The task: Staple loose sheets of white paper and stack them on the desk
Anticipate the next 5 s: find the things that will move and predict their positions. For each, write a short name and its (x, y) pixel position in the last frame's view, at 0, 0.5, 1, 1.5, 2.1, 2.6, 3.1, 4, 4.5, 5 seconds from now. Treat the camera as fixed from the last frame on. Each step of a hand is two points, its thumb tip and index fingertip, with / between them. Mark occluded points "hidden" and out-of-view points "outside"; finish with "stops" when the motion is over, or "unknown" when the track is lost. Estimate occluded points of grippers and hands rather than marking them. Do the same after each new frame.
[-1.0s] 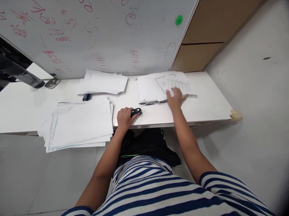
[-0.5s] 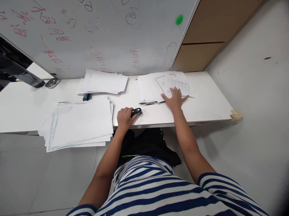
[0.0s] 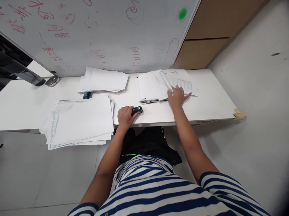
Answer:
black stapler: (136, 110) (136, 111) (136, 111) (134, 110) (126, 121) stops
white sheets with printed text: (177, 82) (176, 83) (176, 82) (176, 83) (165, 82) (164, 101) (162, 102) (145, 110) (146, 108) (147, 113)
left hand: (139, 112)/(134, 109) (139, 112)/(134, 109) (139, 111)/(134, 109) (138, 111)/(133, 108) (140, 115)/(124, 102) (145, 114)/(137, 106) (141, 111)/(136, 101) (136, 116)/(115, 101) (136, 114)/(134, 110) (139, 114)/(139, 111)
right hand: (170, 90)/(170, 87) (169, 90)/(169, 88) (167, 90)/(168, 89) (172, 90)/(168, 89) (185, 100)/(177, 97) (185, 109)/(179, 109) (177, 104)/(176, 98) (159, 105)/(159, 100) (156, 108)/(165, 90) (158, 112)/(155, 109)

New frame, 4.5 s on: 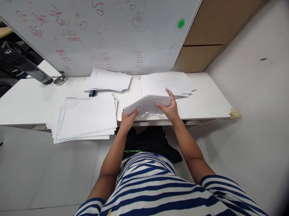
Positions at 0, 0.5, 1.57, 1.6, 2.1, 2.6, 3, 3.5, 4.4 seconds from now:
black stapler: (132, 110) (132, 110) (135, 107) (136, 107) (136, 106) (140, 104) (141, 105) (140, 103) (136, 108)
white sheets with printed text: (148, 104) (149, 109) (160, 115) (160, 115) (155, 114) (156, 114) (156, 115) (156, 113) (171, 110)
left hand: (139, 110)/(136, 107) (141, 110)/(141, 108) (138, 111)/(135, 107) (138, 111)/(135, 107) (139, 107)/(136, 108) (141, 99)/(138, 105) (141, 101)/(138, 106) (134, 95)/(132, 104) (139, 111)/(135, 108)
right hand: (157, 104)/(165, 89) (159, 108)/(156, 106) (167, 116)/(168, 115) (167, 116)/(167, 115) (165, 110)/(163, 111) (166, 107)/(164, 107) (165, 107)/(164, 107) (165, 107)/(164, 107) (188, 106)/(186, 107)

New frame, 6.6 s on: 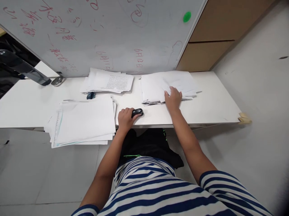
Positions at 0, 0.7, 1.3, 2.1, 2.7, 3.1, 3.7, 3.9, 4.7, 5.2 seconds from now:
black stapler: (136, 112) (136, 113) (137, 113) (132, 114) (125, 123) (125, 123) (125, 123) (125, 123) (132, 113) (131, 117)
blank white sheets: (174, 85) (175, 84) (174, 85) (167, 79) (162, 111) (162, 111) (155, 116) (154, 117) (164, 122) (159, 122)
left hand: (140, 114)/(134, 111) (140, 114)/(134, 111) (140, 115)/(134, 111) (139, 112)/(132, 106) (142, 114)/(141, 109) (141, 115)/(141, 112) (143, 116)/(142, 114) (141, 117)/(141, 114) (138, 112)/(133, 109) (136, 115)/(134, 111)
right hand: (167, 92)/(169, 87) (164, 93)/(166, 92) (165, 93)/(165, 91) (178, 91)/(174, 85) (187, 114)/(177, 108) (177, 111)/(177, 109) (164, 116)/(165, 115) (162, 120)/(163, 118) (172, 126)/(174, 123) (168, 124)/(169, 121)

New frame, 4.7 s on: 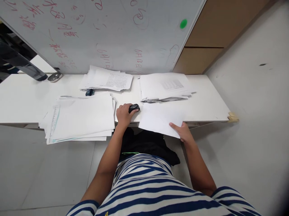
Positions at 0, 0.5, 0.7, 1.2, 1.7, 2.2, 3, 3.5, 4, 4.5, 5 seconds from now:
black stapler: (133, 108) (132, 110) (133, 111) (139, 110) (139, 109) (138, 109) (134, 110) (134, 111) (135, 112) (136, 114) (136, 111)
blank white sheets: (162, 119) (157, 119) (154, 119) (154, 116) (155, 115) (155, 115) (156, 115) (169, 118) (141, 98) (109, 78) (109, 78)
left hand: (137, 109)/(132, 107) (135, 112)/(133, 108) (137, 113)/(134, 109) (139, 101)/(137, 104) (141, 100)/(136, 102) (139, 100)/(136, 100) (134, 107)/(132, 104) (133, 110)/(130, 110) (136, 114)/(133, 111) (138, 116)/(133, 113) (136, 114)/(133, 112)
right hand: (169, 123)/(171, 120) (165, 121)/(167, 118) (162, 120)/(163, 116) (167, 108)/(164, 108) (167, 110)/(167, 111) (168, 111)/(167, 110) (168, 109)/(168, 108) (189, 113)/(188, 111) (158, 95)/(158, 97) (131, 78)/(134, 74) (157, 94)/(160, 88)

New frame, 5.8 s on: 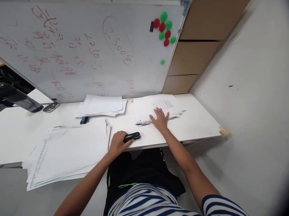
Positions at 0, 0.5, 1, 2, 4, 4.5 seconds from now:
black stapler: (132, 137) (128, 133) (128, 133) stops
white sheets with printed table: (161, 104) (159, 105) (144, 111) (146, 133) (157, 139) (152, 133)
left hand: (132, 139)/(129, 138) (130, 135)/(125, 134) (126, 136)/(121, 129) (142, 136)/(141, 131) (149, 140)/(148, 134) (144, 133)/(143, 135)
right hand: (151, 115)/(153, 110) (155, 115)/(152, 112) (159, 117)/(157, 120) (155, 134)/(156, 131) unknown

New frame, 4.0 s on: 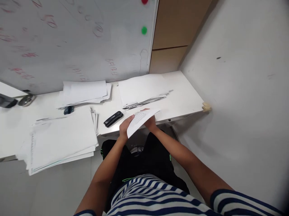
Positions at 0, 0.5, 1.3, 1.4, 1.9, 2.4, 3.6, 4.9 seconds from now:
black stapler: (113, 119) (113, 119) (113, 119) (113, 119) (121, 119) (125, 122) (128, 117) (123, 118)
white sheets with printed table: (141, 120) (136, 114) (140, 108) (146, 112) (156, 129) (142, 130) (141, 122) (159, 119)
left hand: (134, 122)/(134, 116) (129, 116)/(129, 117) (137, 125)/(138, 123) (138, 127)/(138, 124) (122, 121)/(119, 119) (126, 124)/(125, 119) (130, 108)/(127, 112) (125, 117)/(120, 114)

